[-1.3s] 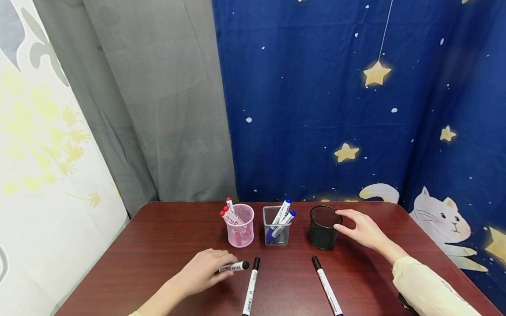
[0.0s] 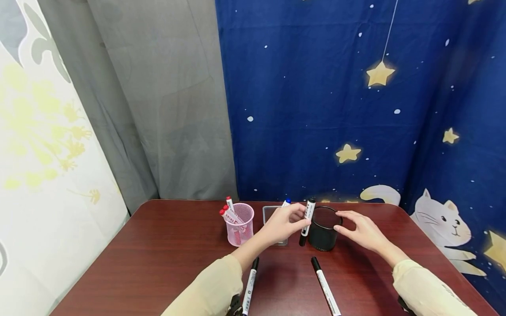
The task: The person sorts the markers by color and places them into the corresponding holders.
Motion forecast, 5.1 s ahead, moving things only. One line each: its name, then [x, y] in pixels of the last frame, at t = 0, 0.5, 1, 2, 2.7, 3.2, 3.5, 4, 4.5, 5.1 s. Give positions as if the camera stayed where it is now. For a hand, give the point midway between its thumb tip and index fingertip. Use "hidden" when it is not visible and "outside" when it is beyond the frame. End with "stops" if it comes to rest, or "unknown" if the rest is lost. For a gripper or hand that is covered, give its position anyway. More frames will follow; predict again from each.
white marker with black cap: [307, 222] [315, 206] [320, 201] [325, 221] stops
left hand: [306, 220] [314, 205] [318, 198] [324, 196] [320, 213] [281, 243] [261, 262] [244, 279] [249, 288] [246, 290]

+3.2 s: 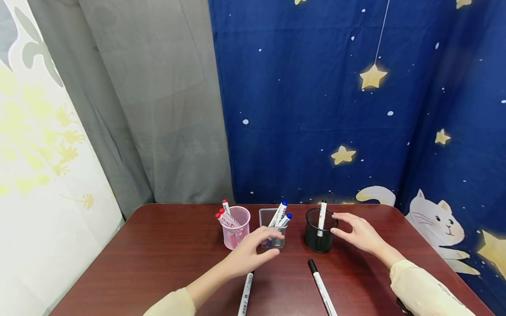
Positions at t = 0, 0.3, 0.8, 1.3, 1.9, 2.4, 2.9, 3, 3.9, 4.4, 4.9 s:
white marker with black cap: [247, 290] [247, 290] [247, 290] [246, 291] [244, 293] [243, 296] [244, 297] [244, 297] [270, 278] [283, 260] [295, 247]
left hand: [277, 246] [257, 265] [241, 283] [246, 292] [243, 294] [240, 296] [239, 297] [240, 297] [264, 282] [279, 266] [294, 252]

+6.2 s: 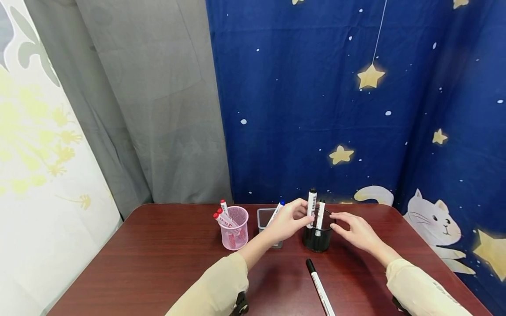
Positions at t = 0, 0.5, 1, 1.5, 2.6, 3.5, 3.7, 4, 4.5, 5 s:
white marker with black cap: [311, 211] [314, 203] [317, 198] [318, 202] [320, 223] stops
left hand: [309, 215] [313, 205] [315, 199] [316, 202] [327, 221] [317, 277] [316, 283] [317, 295] [318, 304] [318, 305]

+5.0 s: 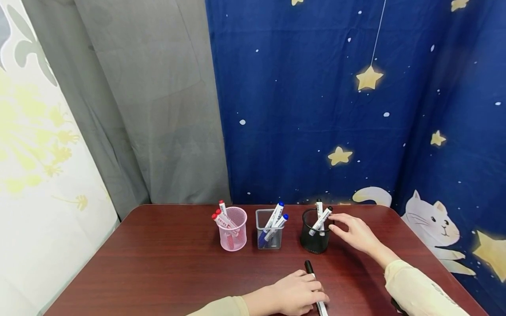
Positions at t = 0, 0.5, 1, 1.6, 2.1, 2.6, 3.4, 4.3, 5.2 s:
white marker with black cap: [316, 291] [310, 293] [307, 300] [315, 306] [324, 292] [319, 269] [318, 232] [311, 209] [314, 208]
left hand: [316, 306] [308, 309] [311, 312] [319, 315] [321, 299] [319, 268] [318, 228] [310, 202] [314, 198]

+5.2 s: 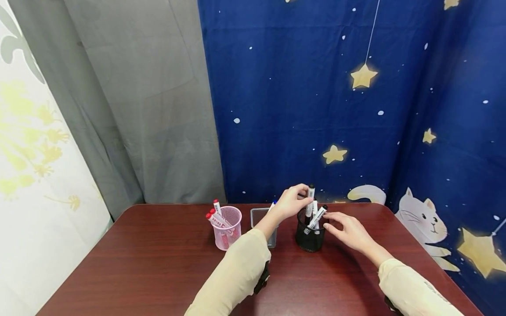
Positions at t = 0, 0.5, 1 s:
white marker with black cap: [309, 207] [312, 233] [312, 233]
left hand: [309, 196] [306, 196] [306, 208]

